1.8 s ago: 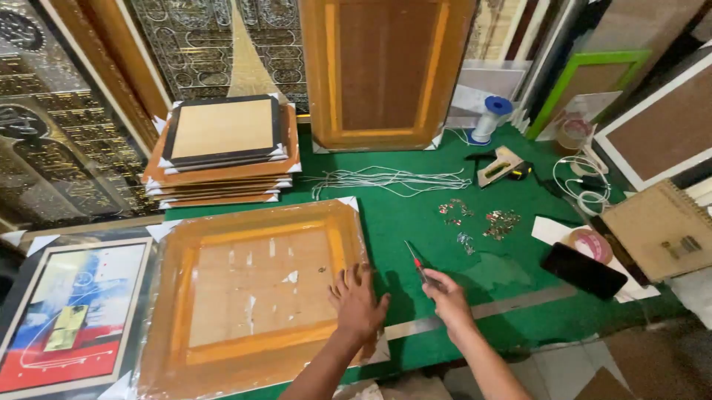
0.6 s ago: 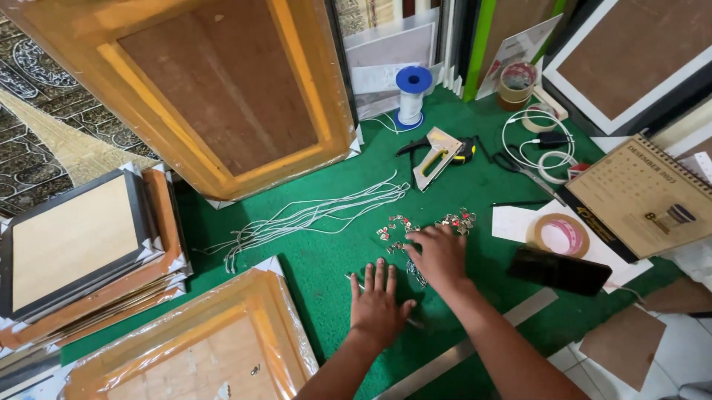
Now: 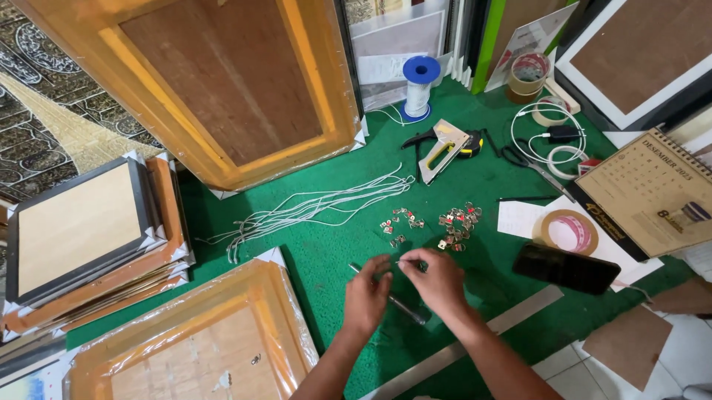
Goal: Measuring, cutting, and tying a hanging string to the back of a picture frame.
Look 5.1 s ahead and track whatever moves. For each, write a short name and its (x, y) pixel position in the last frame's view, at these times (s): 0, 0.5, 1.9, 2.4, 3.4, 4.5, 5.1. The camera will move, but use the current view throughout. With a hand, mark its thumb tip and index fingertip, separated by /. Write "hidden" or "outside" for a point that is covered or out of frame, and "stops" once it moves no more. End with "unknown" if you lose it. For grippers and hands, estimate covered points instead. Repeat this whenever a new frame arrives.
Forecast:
small metal ring hanger: (256, 359) (256, 359) (247, 363) outside hidden (314, 338) outside
small silver screw: hidden hidden hidden hidden hidden (436, 248) outside
left hand: (389, 275)/(389, 256) (383, 282)/(380, 280) outside outside (388, 308)/(395, 297) (314, 341)/(315, 339) outside
right hand: (402, 263)/(402, 261) (392, 248)/(389, 238) (251, 366)/(251, 363) outside (426, 267)/(424, 259) (439, 252)/(437, 247) outside

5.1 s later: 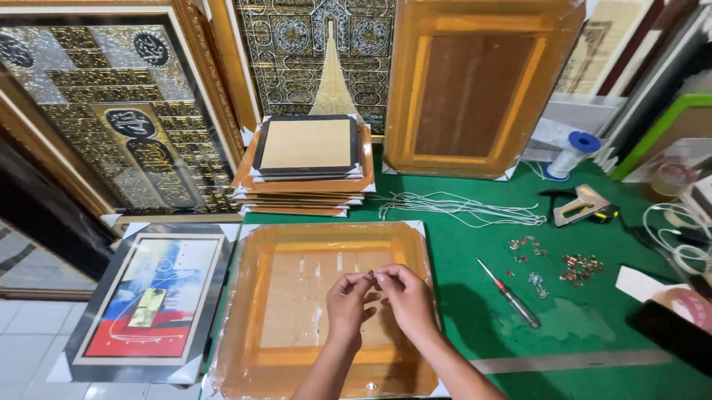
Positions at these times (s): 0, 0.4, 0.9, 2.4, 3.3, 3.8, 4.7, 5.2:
small metal ring hanger: (370, 273) (370, 271) (372, 267) (386, 250) (386, 252) (383, 252) (387, 256) (390, 258)
small silver screw: (375, 274) (372, 274) (374, 267) (387, 250) (387, 252) (384, 252) (388, 256) (391, 258)
left hand: (370, 278)/(372, 280) (369, 274)/(371, 278) (368, 268)/(373, 271) (381, 256)/(382, 253) (384, 257)/(382, 257) (380, 257)/(379, 256) (387, 261)/(384, 260) (388, 262)/(387, 262)
right hand: (382, 277)/(376, 275) (377, 275)/(373, 276) (379, 269)/(373, 261) (393, 252)/(390, 253) (392, 256)/(390, 254) (390, 255)/(392, 252) (393, 255)/(394, 261) (395, 259)/(396, 262)

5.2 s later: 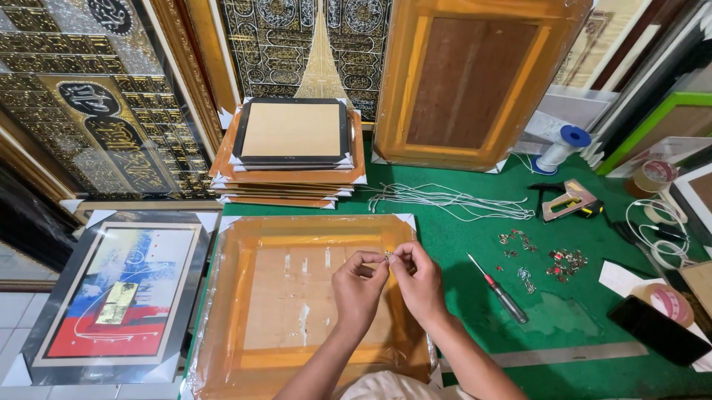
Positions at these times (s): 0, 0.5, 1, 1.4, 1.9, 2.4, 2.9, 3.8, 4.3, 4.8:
red and grey screwdriver: (498, 290) (498, 290) (498, 290) (487, 272) (467, 288) (389, 364) (387, 246) (371, 257) (365, 250) (383, 211)
small metal ring hanger: (388, 257) (393, 261) (396, 265) (405, 275) (384, 296) (310, 344) (324, 324) (354, 267) (355, 268) (354, 235)
small silver screw: (389, 257) (393, 261) (396, 265) (405, 275) (384, 296) (310, 344) (324, 324) (354, 267) (355, 268) (354, 235)
left hand: (386, 262)/(385, 262) (388, 266)/(388, 265) (392, 269)/(393, 269) (402, 280)/(401, 283) (383, 302)/(382, 296) (313, 346)/(309, 342) (323, 328)/(322, 324) (356, 270)/(351, 270) (352, 270)/(354, 273) (353, 232)/(354, 236)
right hand: (394, 259)/(395, 261) (399, 257)/(399, 266) (402, 259)/(403, 272) (476, 283)/(483, 269) (472, 305)/(469, 300) (409, 350)/(396, 352) (401, 252)/(395, 250) (360, 266)/(357, 261) (361, 265)/(361, 263) (402, 233)/(398, 215)

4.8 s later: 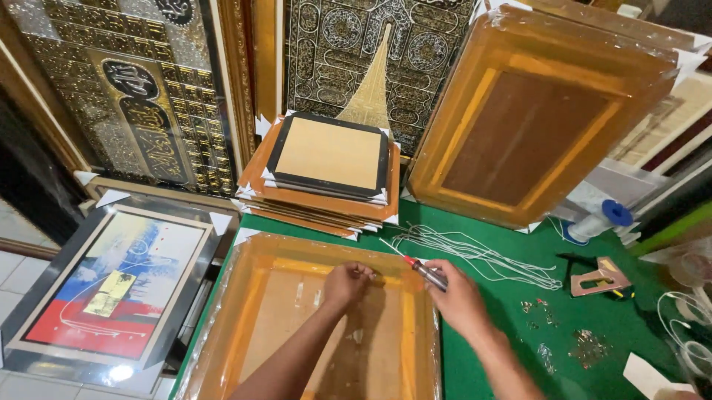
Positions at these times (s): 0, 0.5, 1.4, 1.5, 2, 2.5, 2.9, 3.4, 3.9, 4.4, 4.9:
red and grey screwdriver: (417, 266) (406, 248) (398, 247) (398, 247) (387, 239) (384, 242) (385, 245) (383, 242) (395, 240) (385, 242) (385, 239)
small metal ring hanger: (373, 276) (374, 257) stops
small silver screw: (373, 276) (374, 257) (373, 255) (374, 256) hidden hidden hidden hidden hidden hidden hidden
left hand: (372, 271)/(372, 277) (368, 254)/(370, 254) (367, 255)/(371, 253) (367, 254)/(371, 253) (370, 264)/(358, 254) (368, 262)/(358, 256) (362, 251)/(364, 254) stops
right hand: (428, 288)/(426, 267) (418, 260)/(410, 248) (409, 258)/(402, 248) (413, 257)/(401, 249) (399, 242)/(389, 246) (392, 247)/(384, 249) (388, 237)/(399, 234) (385, 234)/(384, 241) (406, 244)/(393, 235) (388, 228)/(399, 233) (394, 241)/(386, 247)

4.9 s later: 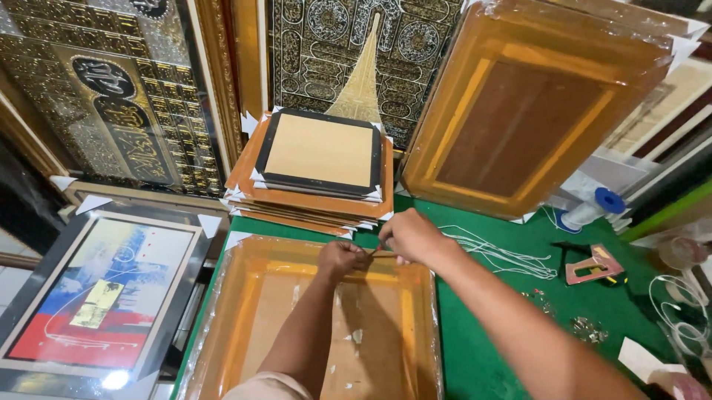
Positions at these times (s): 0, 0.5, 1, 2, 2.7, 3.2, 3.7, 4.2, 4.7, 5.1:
right hand: (390, 244)/(382, 251) (380, 229)/(386, 245) (382, 230)/(390, 243) (375, 237)/(380, 247) (378, 237)/(383, 249) (385, 236)/(377, 244) (380, 227)/(397, 239) (382, 238)/(382, 241) (399, 236)/(374, 226) (370, 227)/(389, 230)

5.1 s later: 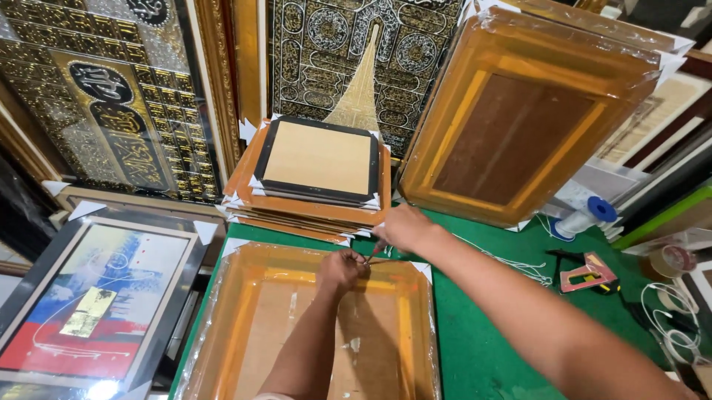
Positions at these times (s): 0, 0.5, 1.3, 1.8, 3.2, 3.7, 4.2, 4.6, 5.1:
right hand: (371, 236)/(389, 238) (390, 242)/(383, 252) (381, 244)/(380, 250) (396, 237)/(380, 234) (384, 237)/(382, 225) (373, 234)/(380, 240) (375, 239)/(383, 242) (376, 241)/(397, 246) (377, 238)/(383, 243)

